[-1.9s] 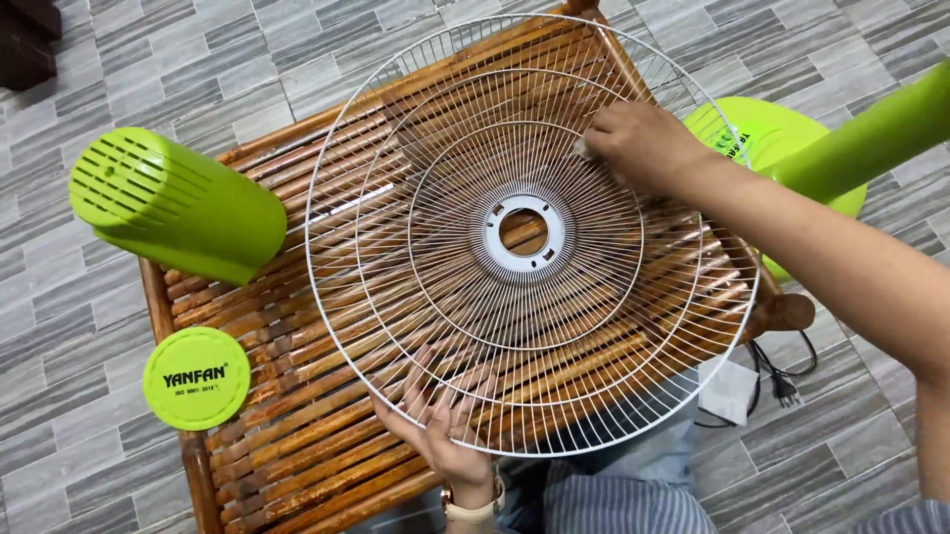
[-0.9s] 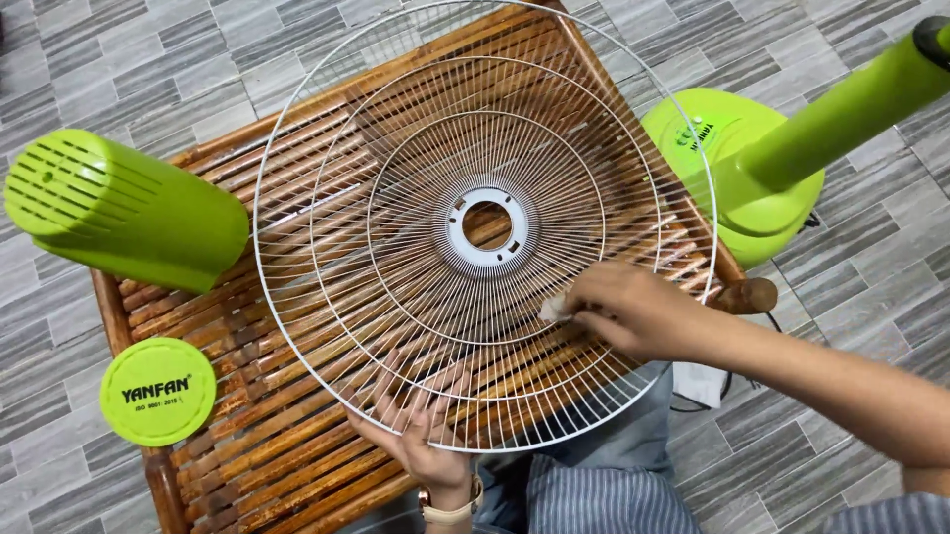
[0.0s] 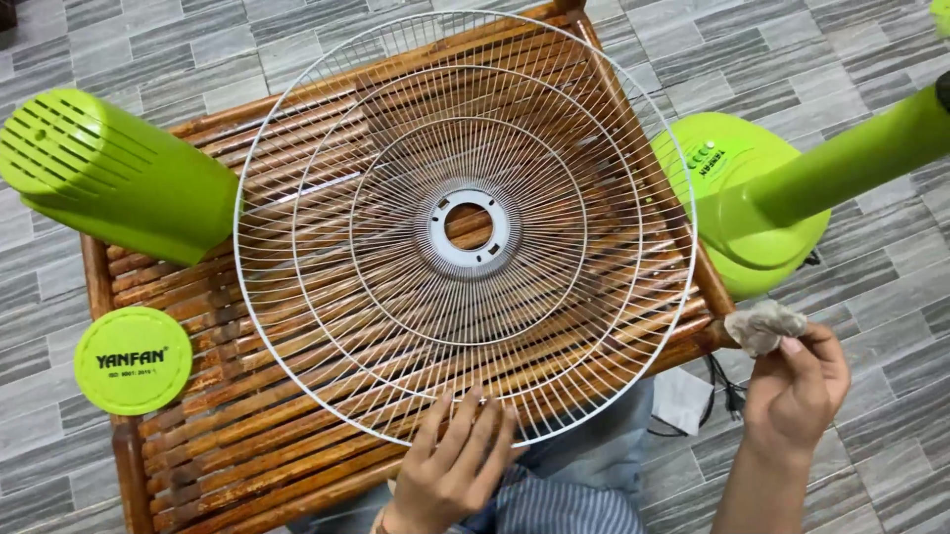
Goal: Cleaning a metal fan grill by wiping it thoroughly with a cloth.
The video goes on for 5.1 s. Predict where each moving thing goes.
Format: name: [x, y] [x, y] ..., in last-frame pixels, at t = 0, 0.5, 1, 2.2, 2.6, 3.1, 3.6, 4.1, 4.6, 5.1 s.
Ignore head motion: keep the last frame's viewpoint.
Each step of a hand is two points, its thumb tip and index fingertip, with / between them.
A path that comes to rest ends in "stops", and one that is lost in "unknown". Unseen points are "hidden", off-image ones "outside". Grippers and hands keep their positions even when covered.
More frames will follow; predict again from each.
white wire fan grill: [469, 227] [482, 159] [454, 116] [463, 236] [464, 225] stops
small grayish cleaning cloth: [763, 325] [766, 336] [788, 346] [677, 295] [551, 283] [508, 240] [565, 279] [542, 255] [539, 251] [522, 234]
left hand: [512, 433]/[508, 413] [410, 283]/[376, 319] [32, 269]/[89, 203] [361, 412]/[334, 390] [535, 382]/[510, 336] stops
right hand: [788, 347]/[803, 331] [792, 352]/[801, 337] [810, 364]/[815, 351] [698, 314]/[703, 300] [566, 318]/[548, 295] [514, 255]/[499, 246] [564, 308]/[554, 298] [537, 286]/[529, 271] [538, 278]/[529, 268] [522, 263]/[514, 254]

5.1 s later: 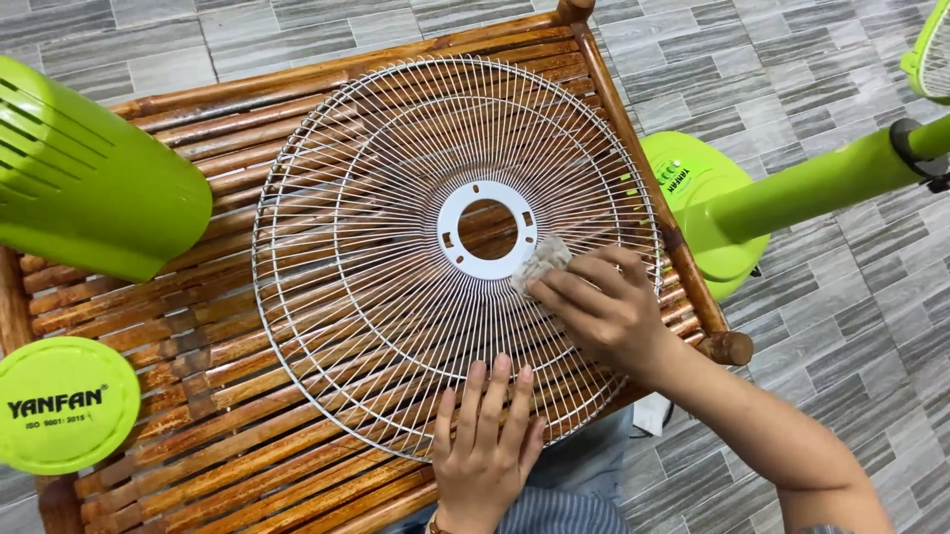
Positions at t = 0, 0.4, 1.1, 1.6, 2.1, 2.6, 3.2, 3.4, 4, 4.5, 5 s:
white wire fan grill: [473, 245] [474, 244] [469, 247] [481, 264] [467, 268] [467, 268] [469, 271] [470, 269] [470, 267] [465, 272] [475, 274]
small grayish cleaning cloth: [540, 263] [601, 317] [570, 284] [575, 288] [552, 266] [584, 290] [590, 312] [579, 302] [622, 289] [587, 283] [536, 284]
left hand: [545, 419]/[528, 372] [544, 419]/[529, 374] [542, 419]/[524, 375] [538, 432]/[519, 379] [531, 435]/[511, 381] [533, 435]/[513, 382] [532, 438]/[515, 386] [534, 435]/[515, 385] [527, 439]/[516, 382] [526, 442]/[510, 384] [538, 437]/[517, 386]
right hand: [538, 294]/[532, 285] [610, 336]/[605, 330] [571, 313]/[561, 301] [588, 328]/[575, 308] [570, 286]/[554, 280] [596, 320]/[586, 306] [603, 345]/[586, 329] [589, 332]/[576, 318] [624, 315]/[617, 304] [599, 310]/[587, 298] [542, 316]/[526, 304]

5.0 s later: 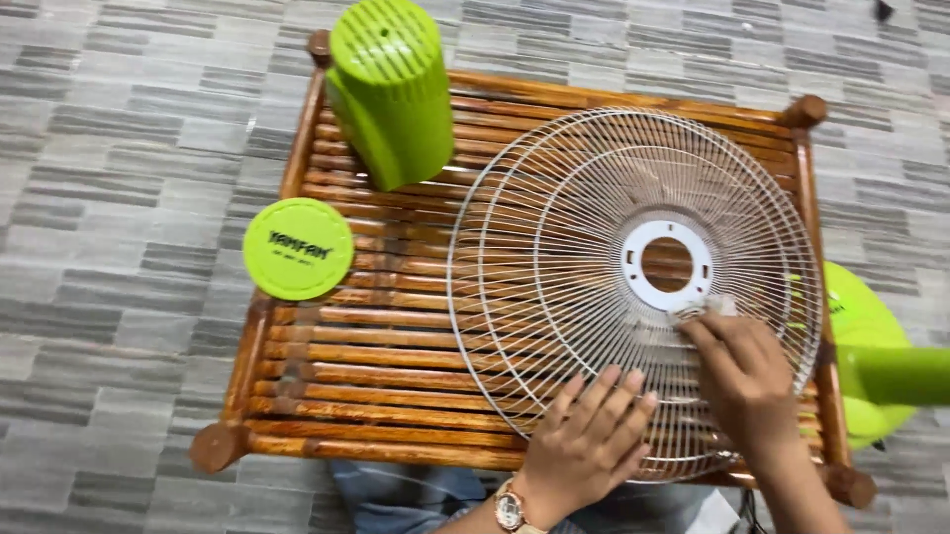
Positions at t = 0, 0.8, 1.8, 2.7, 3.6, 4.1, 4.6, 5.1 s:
small grayish cleaning cloth: [707, 310] [695, 331] [692, 406] [673, 455] [679, 453] [677, 442] [683, 461] [686, 463]
left hand: [652, 446]/[653, 391] [658, 447]/[660, 394] [531, 226]/[528, 219] [539, 230]/[531, 229] [533, 226]/[526, 219] [540, 219]/[526, 212] [513, 223]/[532, 220] [524, 232]/[536, 237]
right hand: [698, 342]/[690, 323] [678, 376]/[672, 342] [698, 440]/[698, 400] [686, 470]/[694, 449] [692, 470]/[700, 448] [692, 462]/[692, 441] [698, 473]/[702, 451] [702, 472]/[706, 453]

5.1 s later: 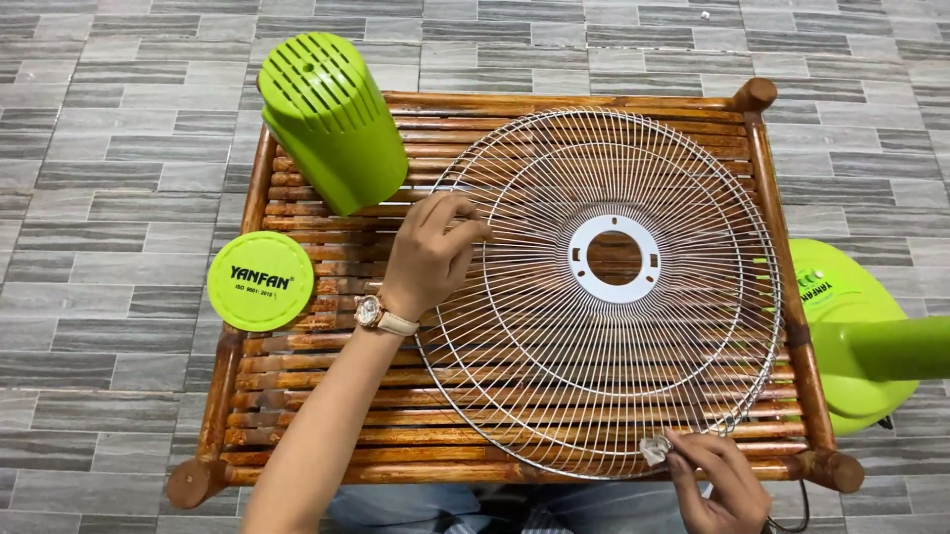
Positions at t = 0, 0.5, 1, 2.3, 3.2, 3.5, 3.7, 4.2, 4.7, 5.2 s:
small grayish cleaning cloth: [655, 448] [655, 447] [651, 445] [644, 310] [550, 224] [553, 184] [557, 206] [562, 195] [554, 194] [566, 197]
left hand: [473, 232]/[485, 236] [492, 230]/[486, 189] [539, 243]/[524, 184] [561, 461]/[540, 402] stops
right hand: [671, 456]/[673, 436] [671, 454]/[674, 435] [665, 454]/[667, 436] [655, 338]/[649, 325] [562, 232]/[548, 222] [557, 193]/[549, 187] [562, 227]/[550, 218] [571, 222]/[557, 215] [563, 215]/[549, 199] [571, 228]/[554, 213]

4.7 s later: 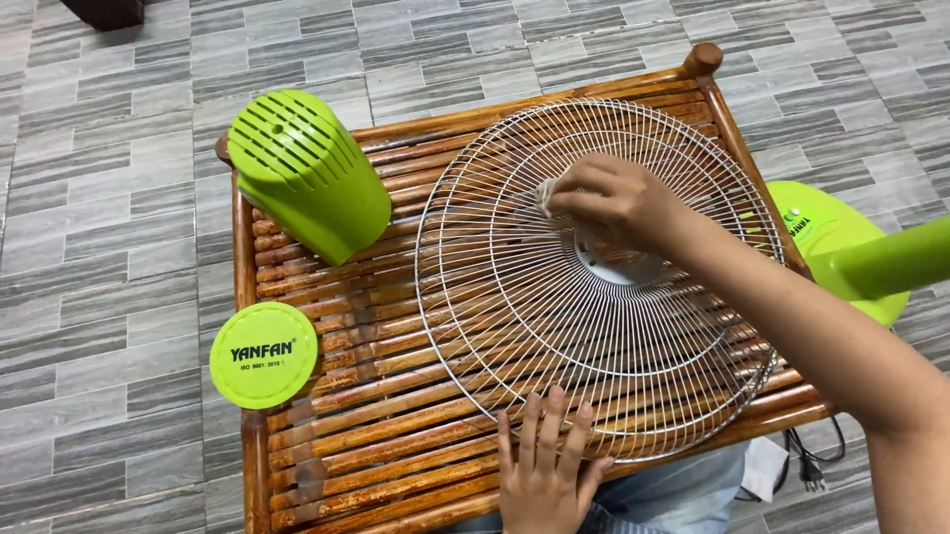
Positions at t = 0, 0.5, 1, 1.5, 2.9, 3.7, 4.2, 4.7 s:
white wire fan grill: [612, 264] [610, 263] [610, 264] [612, 264] [591, 250] [585, 248] [583, 249] [615, 285]
small grayish cleaning cloth: [549, 197] [560, 198] [564, 199] [559, 197] [479, 393] [677, 116] [652, 245] [648, 331]
left hand: [615, 462]/[587, 410] [615, 462]/[588, 409] [615, 459]/[588, 408] [615, 459]/[588, 408] [602, 447]/[579, 410] [607, 446]/[585, 405] [605, 449]/[581, 407] [618, 462]/[586, 415]
right hand: [561, 215]/[546, 204] [571, 226]/[553, 216] [573, 225]/[557, 220] [563, 228]/[547, 221] [494, 407]/[490, 398] [660, 142]/[654, 142] [655, 301]/[648, 289] [645, 378]/[641, 356]

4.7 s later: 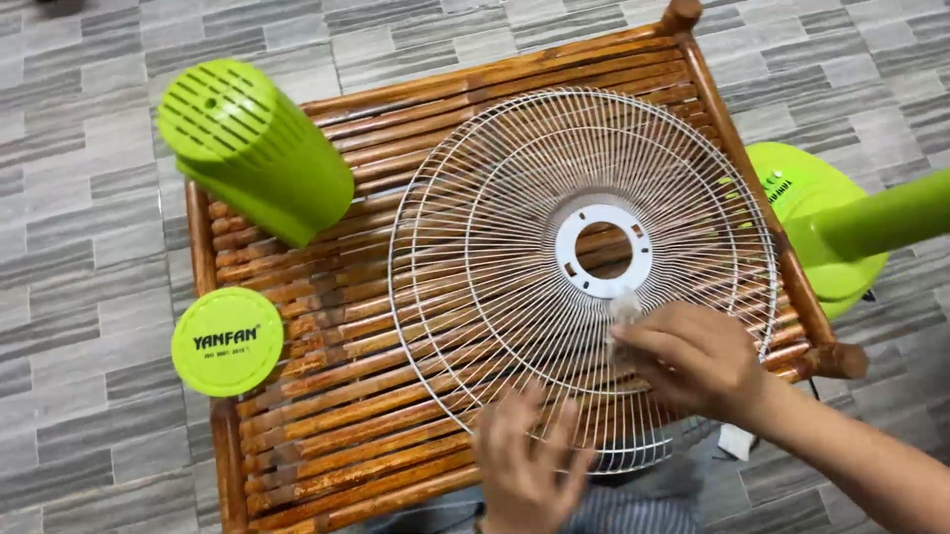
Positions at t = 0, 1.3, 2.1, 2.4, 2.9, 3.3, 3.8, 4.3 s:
small grayish cleaning cloth: [623, 316] hidden [477, 246] [470, 290] [458, 372] [439, 355] [445, 250] [584, 104]
left hand: [596, 448]/[562, 402] [573, 436]/[512, 358] [571, 436]/[511, 359] [567, 438]/[509, 358] [554, 433]/[500, 359] [550, 433]/[499, 362] [555, 433]/[503, 361] [547, 422]/[495, 357]
right hand: [620, 365]/[615, 343] [482, 276]/[483, 264] [492, 238]/[491, 238] [489, 290]/[466, 287] [470, 358]/[461, 340] [443, 332]/[460, 328] [458, 279]/[460, 283] [614, 104]/[622, 106]

